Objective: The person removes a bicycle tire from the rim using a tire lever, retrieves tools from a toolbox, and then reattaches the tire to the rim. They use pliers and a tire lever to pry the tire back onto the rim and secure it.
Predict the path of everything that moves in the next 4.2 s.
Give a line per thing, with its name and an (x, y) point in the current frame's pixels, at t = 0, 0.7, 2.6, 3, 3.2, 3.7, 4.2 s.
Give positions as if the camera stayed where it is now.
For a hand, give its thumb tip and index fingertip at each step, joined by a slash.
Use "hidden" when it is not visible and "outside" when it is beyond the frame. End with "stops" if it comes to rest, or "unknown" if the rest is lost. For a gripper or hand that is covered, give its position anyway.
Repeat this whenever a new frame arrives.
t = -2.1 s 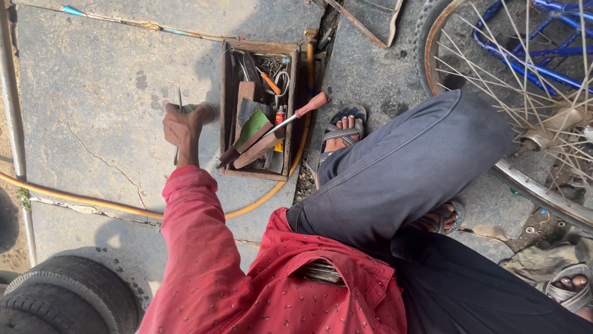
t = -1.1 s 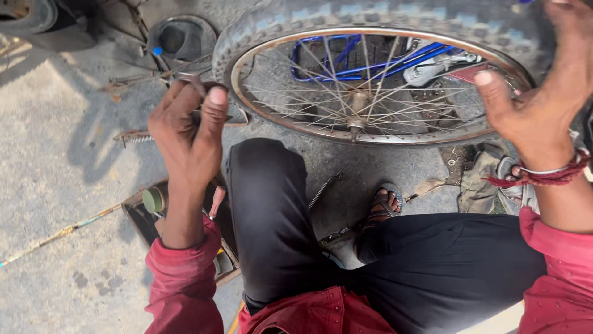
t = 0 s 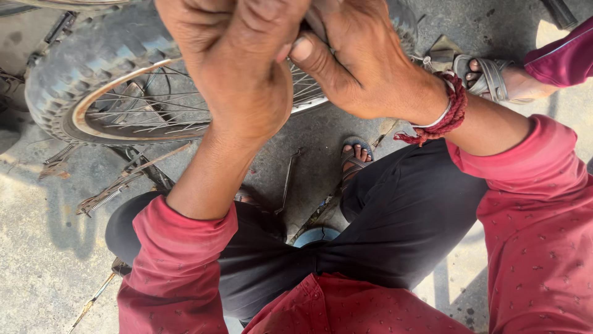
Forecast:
bicycle wheel with knobby tire: (208, 70) (257, 36) (217, 89) (250, 20) (267, 32) (267, 33) (254, 23)
pliers with red handles: hidden hidden outside (471, 30) (504, 64) (324, 183) (276, 181)
left hand: outside/(268, 8) (194, 48)/outside (134, 88)/(54, 61) (142, 64)/outside (125, 53)/outside outside outside
right hand: (301, 62)/(305, 39) outside (448, 11)/outside (444, 28)/(437, 15) (475, 38)/(441, 30) (320, 204)/(306, 179) (269, 224)/(253, 172)

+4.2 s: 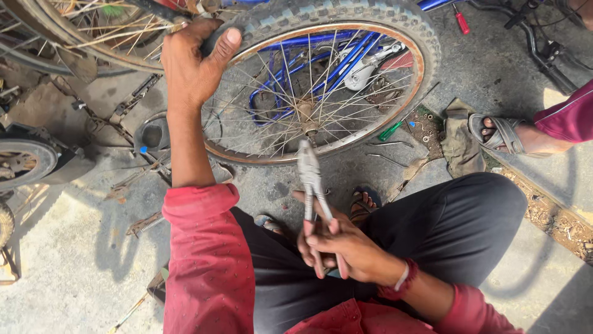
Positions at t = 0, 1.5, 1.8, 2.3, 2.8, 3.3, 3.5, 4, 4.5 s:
bicycle wheel with knobby tire: (310, 85) (296, 89) (300, 88) (303, 87) (304, 86) (307, 84) (305, 84) (307, 82) (314, 82)
pliers with red handles: (317, 204) (235, 118) (217, 120) (221, 118) (224, 119) (230, 118) (264, 107) (261, 108) (251, 150)
left hand: (240, 33)/(221, 36) (201, 54)/(192, 42) (212, 51)/(200, 33) (218, 50)/(205, 34) (224, 45)/(212, 30) (233, 45)/(217, 29) (231, 44)/(214, 35) (233, 40)/(219, 31) (254, 38)/(232, 29)
right hand: (310, 239)/(297, 196) (258, 142)/(215, 118) (224, 155)/(200, 111) (230, 153)/(206, 113) (235, 152)/(211, 111) (239, 152)/(216, 112) (298, 124)/(247, 110) (289, 130)/(242, 110) (253, 184)/(246, 155)

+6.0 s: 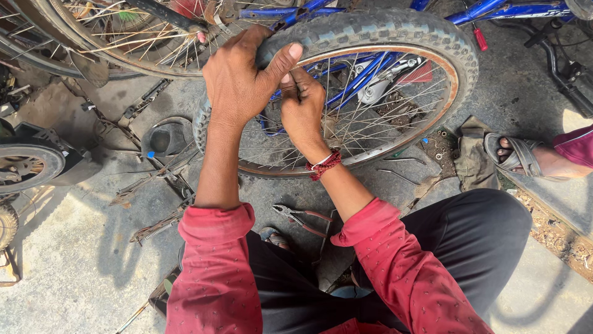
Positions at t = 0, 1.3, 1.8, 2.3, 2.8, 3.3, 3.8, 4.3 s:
left hand: (301, 51)/(269, 38) (305, 72)/(268, 41) (302, 74)/(264, 40) (299, 75)/(261, 40) (307, 79)/(269, 43) (293, 68)/(256, 43) (296, 64)/(257, 41) (295, 63)/(256, 43)
right hand: (283, 72)/(276, 71) (280, 82)/(273, 78) (279, 78)/(270, 77) (278, 75)/(266, 77) (286, 79)/(280, 76) (273, 79)/(265, 77) (275, 81)/(268, 75) (274, 81)/(270, 72)

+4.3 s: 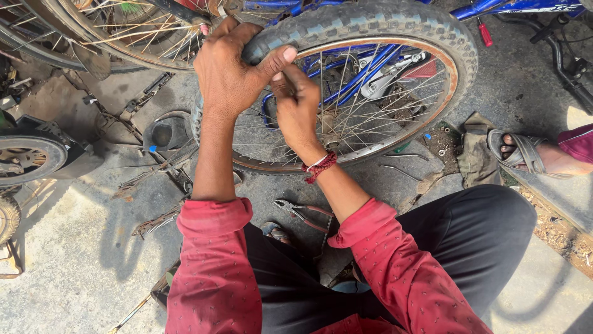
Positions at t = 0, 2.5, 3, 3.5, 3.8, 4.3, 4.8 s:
bicycle wheel with knobby tire: (334, 91) hidden hidden (335, 93) (333, 89) (330, 98) (339, 106)
metal tire lever: (400, 171) (400, 171) (400, 171) (402, 171) (404, 170) (405, 170) outside
right hand: (277, 73)/(273, 64) (313, 200)/(317, 196) (374, 170)/(388, 162) (395, 164)/(400, 170) (393, 167)/(405, 172) (393, 168)/(404, 178) outside

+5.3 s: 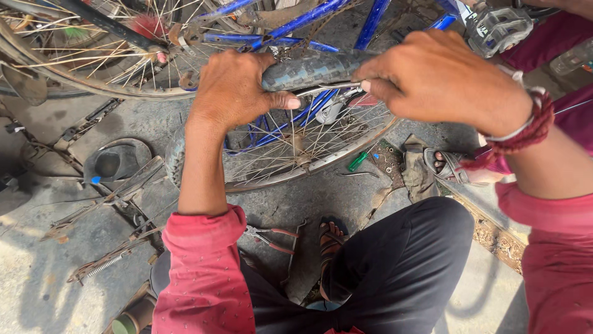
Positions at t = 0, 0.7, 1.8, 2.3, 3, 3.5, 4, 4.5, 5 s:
bicycle wheel with knobby tire: (292, 125) (289, 118) (291, 132) (287, 129) (281, 125) (274, 118) (275, 120) stops
metal tire lever: (334, 86) (321, 73) hidden hidden (258, 89) (228, 69) (245, 106) (248, 141) (235, 122)
metal tire lever: (363, 173) (363, 173) (363, 173) (363, 173) (350, 177) (392, 151) (339, 78) (346, 70) (339, 80)
left hand: (296, 110)/(271, 59) (306, 95)/(286, 49) (293, 88)/(263, 76) unknown
right hand: (374, 89)/(362, 84) (356, 76)/(356, 76) unknown

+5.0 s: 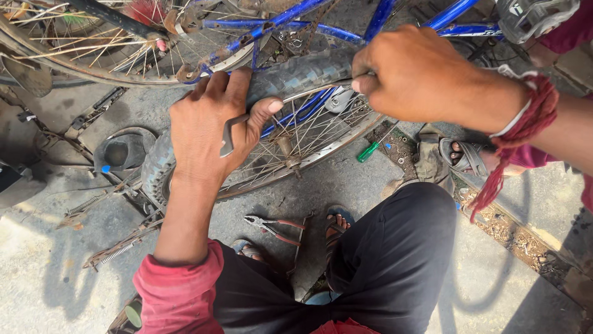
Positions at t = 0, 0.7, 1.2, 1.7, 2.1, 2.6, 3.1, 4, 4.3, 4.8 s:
bicycle wheel with knobby tire: (278, 128) (269, 121) (268, 127) (274, 139) (268, 145) (266, 135) (275, 129) (272, 124) (274, 122) (269, 123)
metal tire lever: (230, 133) (192, 93) (187, 107) (201, 154) (161, 195) (179, 173) (208, 131) (231, 128) (202, 133) (259, 123)
metal tire lever: (345, 82) (303, 105) (296, 112) (269, 145) (252, 166) (250, 140) (275, 124) (284, 120) (289, 114) (279, 118)
left hand: (282, 100)/(242, 75) (254, 90)/(218, 61) (247, 120)/(207, 72) (169, 167)/(141, 189) (168, 211)/(165, 220) (190, 177)/(188, 185) (217, 139)/(220, 132) (246, 120)/(239, 123) (224, 133)/(215, 142) (278, 137)/(265, 147)
right hand: (359, 89)/(357, 80) (278, 109)/(292, 93) (260, 114)/(287, 104) (248, 138)/(266, 126) (235, 158)/(247, 144) (235, 141)/(244, 128) (255, 126)/(267, 114) (257, 123)/(274, 113) (258, 118)/(276, 107) (263, 130)/(272, 111)

